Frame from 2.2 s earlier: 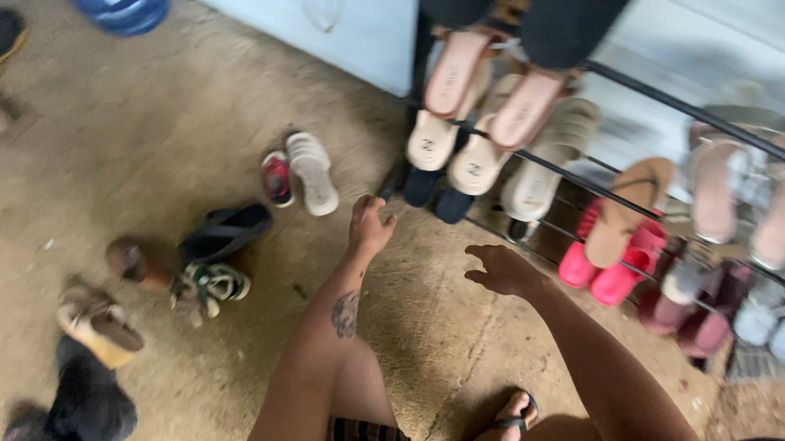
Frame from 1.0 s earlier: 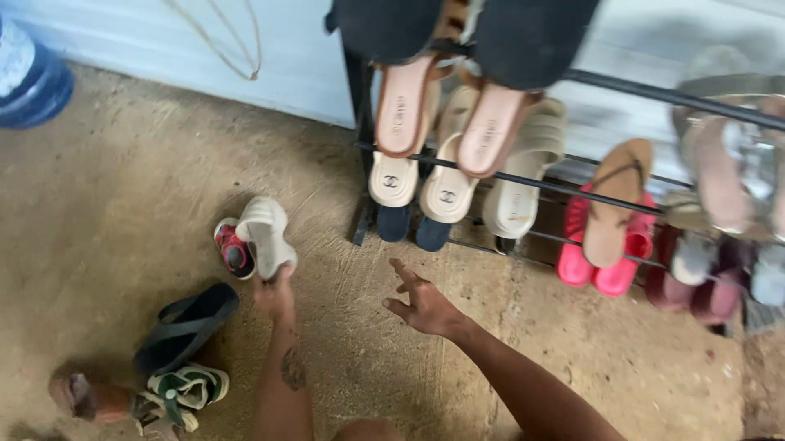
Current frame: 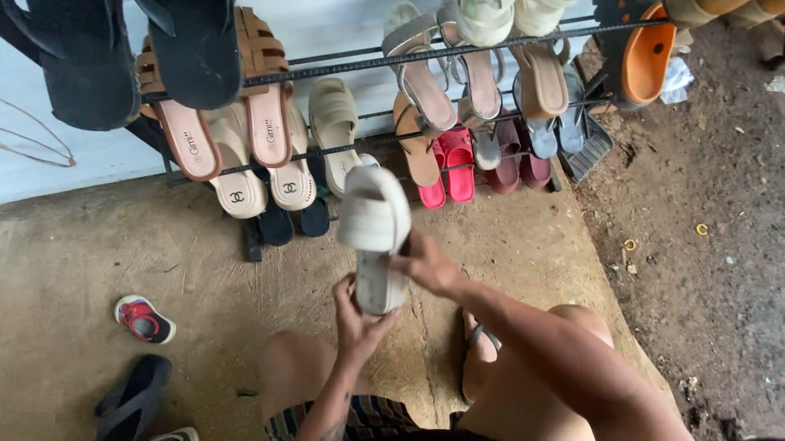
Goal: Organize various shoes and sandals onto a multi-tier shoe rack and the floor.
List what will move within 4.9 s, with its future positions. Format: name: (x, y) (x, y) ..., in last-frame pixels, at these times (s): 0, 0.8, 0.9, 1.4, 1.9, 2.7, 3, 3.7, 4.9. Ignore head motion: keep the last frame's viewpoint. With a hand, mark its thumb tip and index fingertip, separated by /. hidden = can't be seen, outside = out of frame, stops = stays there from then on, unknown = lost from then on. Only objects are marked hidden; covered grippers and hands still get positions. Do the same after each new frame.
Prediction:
off-white slide sandal: (377, 240) (400, 263) (396, 262) (395, 262) (390, 257) (380, 258) (389, 256) (398, 221) (417, 147)
off-white slide sandal: (336, 135) (336, 135) (336, 135) (336, 135) (336, 135) (336, 135) (336, 135) (336, 135) (357, 133)
tan flip-flop with dark strap: (415, 141) (415, 141) (415, 141) (415, 141) (415, 141) (409, 134) (421, 131) (447, 131) (457, 157)
left hand: (400, 310)/(354, 275) (404, 286)/(409, 277) (402, 285)/(404, 276) (406, 288)/(397, 279) (397, 283)/(390, 277) (389, 295)/(380, 288) (398, 295)/(387, 284) (407, 256)/(397, 249) (385, 173)/(361, 162)
right hand: (381, 263)/(379, 233) (408, 273)/(418, 255) (405, 270)/(413, 254) (411, 249)/(417, 225) (422, 211)/(440, 181) (408, 172)/(426, 147) (425, 171)/(442, 146) (440, 175)/(463, 144) (413, 201)/(442, 156)

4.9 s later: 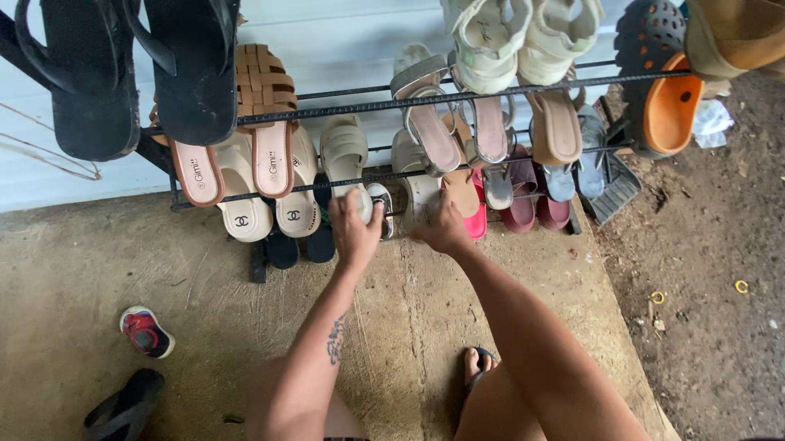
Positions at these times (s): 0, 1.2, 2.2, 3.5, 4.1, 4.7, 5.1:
off-white slide sandal: (417, 180) (410, 165) (410, 165) (385, 199) stops
off-white slide sandal: (347, 168) (360, 170) (358, 168) (326, 203) stops
small red sneaker: (146, 332) (146, 332) (146, 332) (146, 332) (110, 370) (128, 390) outside
left hand: (381, 205)/(356, 191) (387, 208)/(339, 187) (387, 207)/(337, 189) (271, 329)/(263, 331) (176, 374)/(162, 371) (202, 408)/(181, 389) outside
right hand: (411, 236)/(448, 187) (402, 216)/(438, 178) (403, 216)/(436, 178) (328, 329)/(324, 292) (256, 383)/(252, 354) (235, 400)/(228, 370) outside/(181, 407)

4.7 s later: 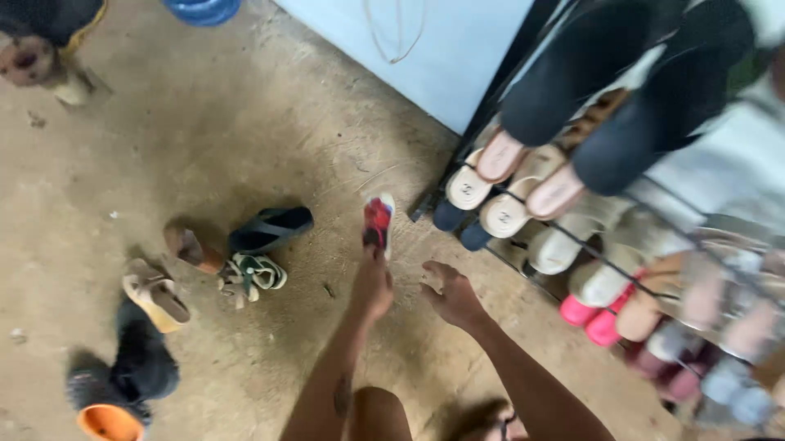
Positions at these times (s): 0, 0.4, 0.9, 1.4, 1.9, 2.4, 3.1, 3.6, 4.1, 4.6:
small red sneaker: (378, 225) (449, 293) (614, 352) outside outside hidden hidden hidden hidden hidden
left hand: (384, 272)/(381, 248) (490, 427)/(478, 359) unknown
right hand: (422, 289)/(427, 265) (453, 327)/(483, 281) outside unknown

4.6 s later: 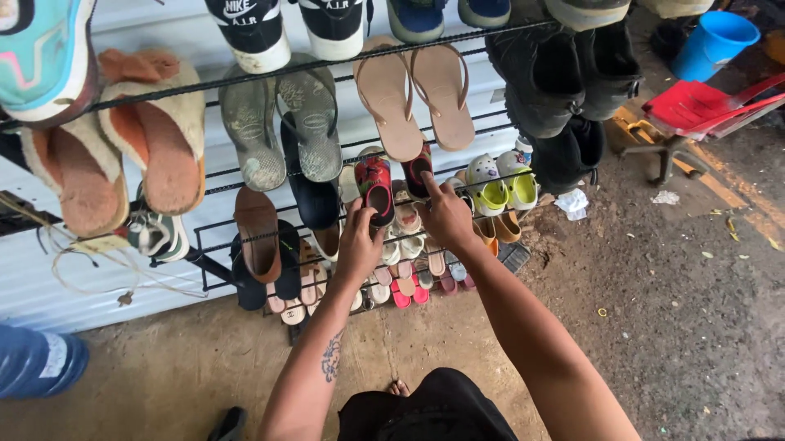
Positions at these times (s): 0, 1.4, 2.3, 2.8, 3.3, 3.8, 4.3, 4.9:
left hand: (383, 229)/(374, 211) (380, 208)/(371, 190) (382, 219)/(357, 190) (375, 333)/(366, 341) outside outside outside outside
right hand: (415, 205)/(427, 171) (411, 197)/(416, 184) (405, 204)/(424, 172) (394, 307)/(400, 292) (341, 418)/(370, 415) outside outside outside

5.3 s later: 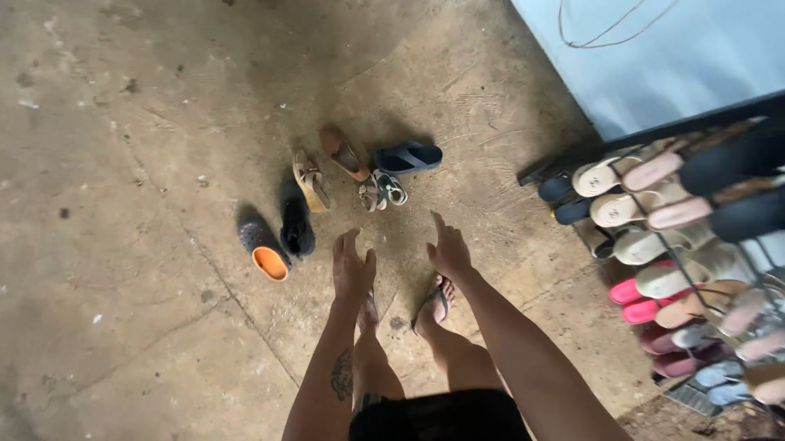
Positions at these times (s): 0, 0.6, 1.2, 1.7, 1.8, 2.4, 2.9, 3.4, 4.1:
green and white sneaker: (391, 189) (401, 206) (410, 217) (456, 235) (472, 242) (570, 250) (656, 260) (752, 272) outside
left hand: (371, 250)/(358, 229) (385, 218)/(378, 194) (395, 231)/(388, 202) (412, 247)/(405, 221) (431, 253)/(425, 231) (592, 317)/(570, 284) (680, 338)/(664, 303) outside/(764, 315) outside
right hand: (428, 246)/(437, 211) (406, 224)/(409, 203) (424, 227)/(427, 218) (467, 274)/(476, 258) (478, 291)/(491, 274) (590, 359)/(624, 336) (674, 387)/(738, 372) (762, 389)/outside outside

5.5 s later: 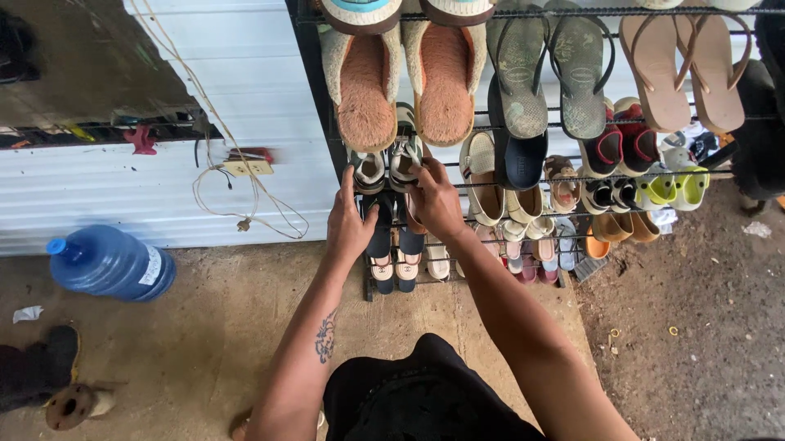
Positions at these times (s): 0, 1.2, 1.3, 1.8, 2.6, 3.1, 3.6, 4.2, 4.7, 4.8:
green and white sneaker: (406, 157) (412, 156) (412, 156) (411, 173) (411, 173) (411, 173) hidden hidden hidden hidden
left hand: (376, 207)/(348, 167) (379, 208)/(351, 168) (380, 211)/(352, 169) (393, 250)/(359, 215) (426, 334)/(400, 307) outside outside outside outside outside
right hand: (410, 187)/(412, 167) (414, 196)/(426, 161) (418, 198)/(431, 162) (452, 241)/(469, 216) (500, 319)/(503, 308) outside/(457, 434) outside outside outside outside

